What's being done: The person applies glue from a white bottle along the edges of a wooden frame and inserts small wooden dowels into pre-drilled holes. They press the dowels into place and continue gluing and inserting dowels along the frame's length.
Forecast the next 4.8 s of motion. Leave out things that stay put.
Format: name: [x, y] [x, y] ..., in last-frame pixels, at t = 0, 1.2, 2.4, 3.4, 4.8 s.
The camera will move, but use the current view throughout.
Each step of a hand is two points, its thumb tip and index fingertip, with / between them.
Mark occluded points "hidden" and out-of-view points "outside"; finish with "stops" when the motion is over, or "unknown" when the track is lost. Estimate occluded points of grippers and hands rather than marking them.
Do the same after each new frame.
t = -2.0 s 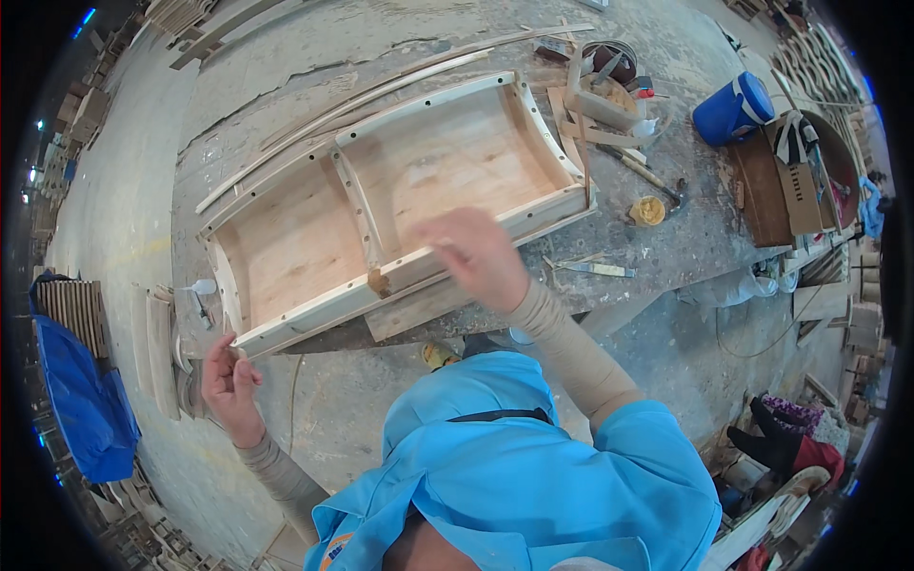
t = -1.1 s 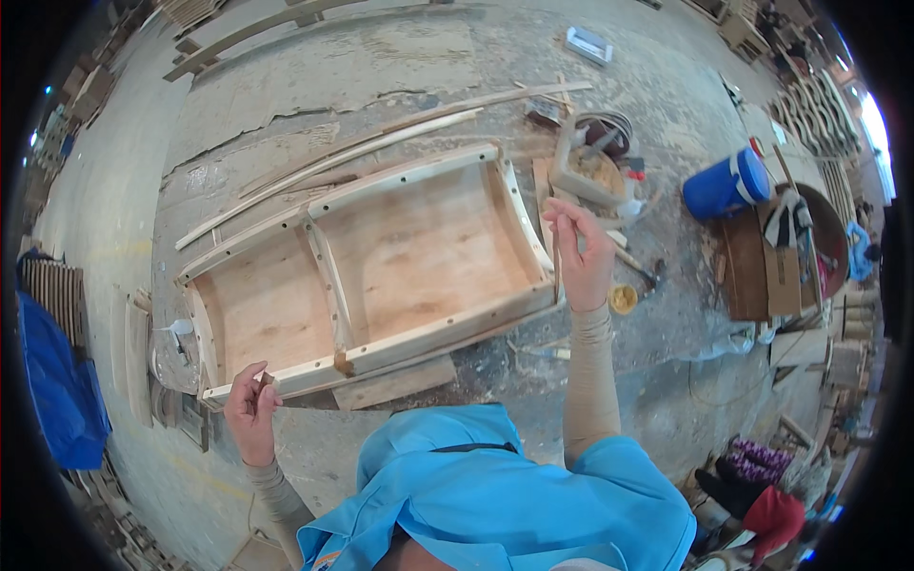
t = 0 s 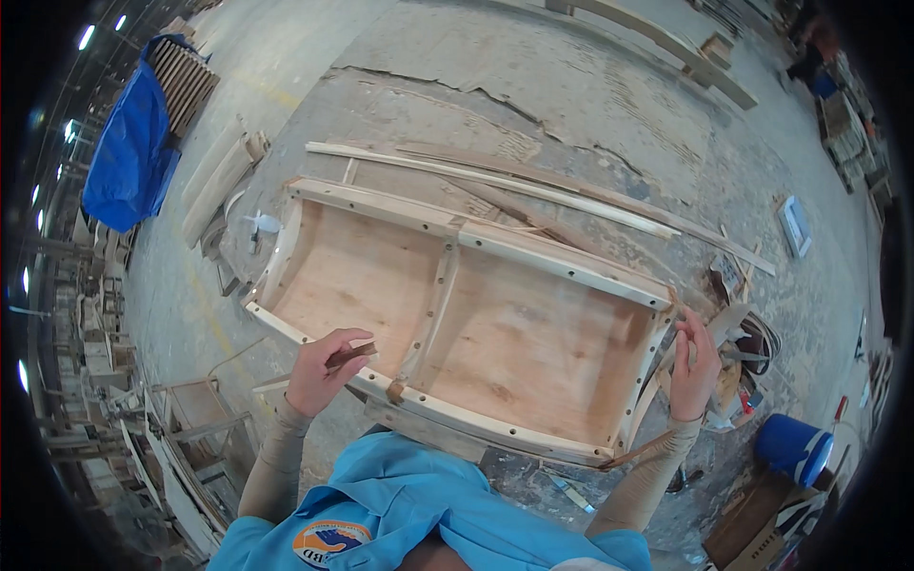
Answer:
short flat wooden strip: [334, 361] [280, 405] [380, 418] [388, 412] [393, 407]
left hand: [363, 361]/[368, 337] [307, 395]/[293, 369] [388, 424]/[379, 403] [400, 414]/[384, 395] [402, 416]/[387, 390]
right hand: [687, 335]/[690, 309] [488, 429]/[476, 383] [466, 428]/[461, 388] stops

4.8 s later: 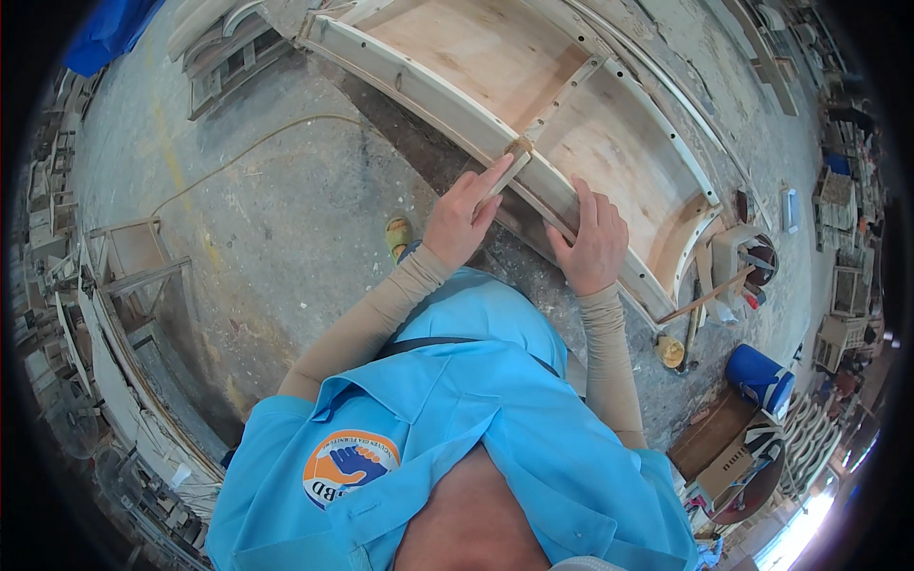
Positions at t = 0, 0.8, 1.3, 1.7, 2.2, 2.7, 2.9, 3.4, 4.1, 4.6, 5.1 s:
short flat wooden strip: [498, 183] [541, 181] [691, 147] [767, 181] [752, 170] hidden hidden hidden hidden hidden hidden
left hand: [497, 201]/[510, 155] [522, 191]/[566, 159] [672, 169]/[715, 196] [753, 195]/[775, 223] [750, 191]/[774, 214] [618, 161]/[621, 153] [451, 147]/[439, 140] [227, 290]/[223, 285] [190, 395]/[189, 392] [185, 439]/[184, 439] [234, 495]/[234, 495]
right hand: [554, 230]/[578, 179] [537, 231]/[570, 182] [666, 293]/[684, 254] [728, 319]/[737, 303] [716, 289]/[722, 274] [747, 300]/[752, 280] [716, 247]/[719, 221] [321, 254]/[289, 225] [306, 218]/[303, 212] [183, 250]/[183, 252] [172, 387]/[164, 392]

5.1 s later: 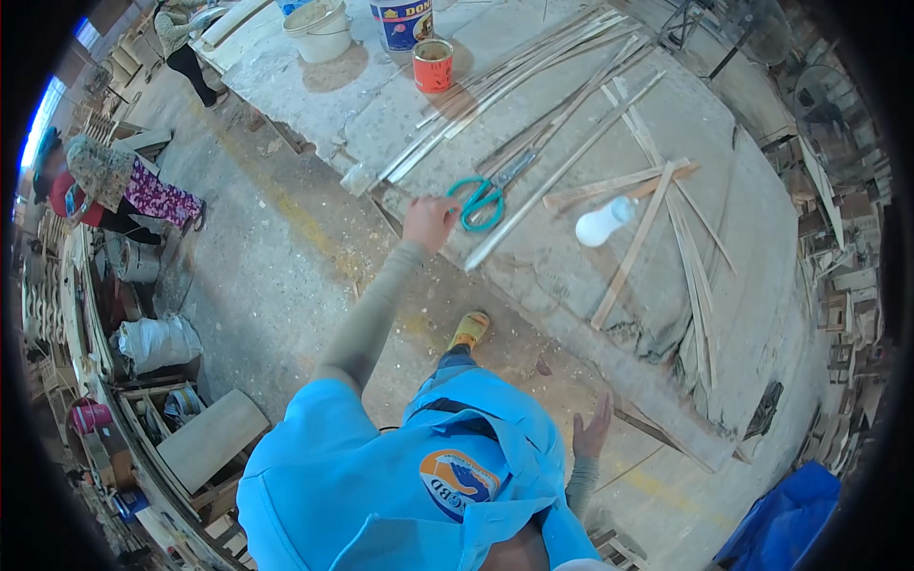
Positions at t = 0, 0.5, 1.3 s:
left hand: [454, 217]/[456, 215] [419, 133]/[417, 131] [422, 124]/[419, 120]
right hand: [578, 418]/[607, 395] [563, 389]/[590, 361] [571, 376]/[586, 355]

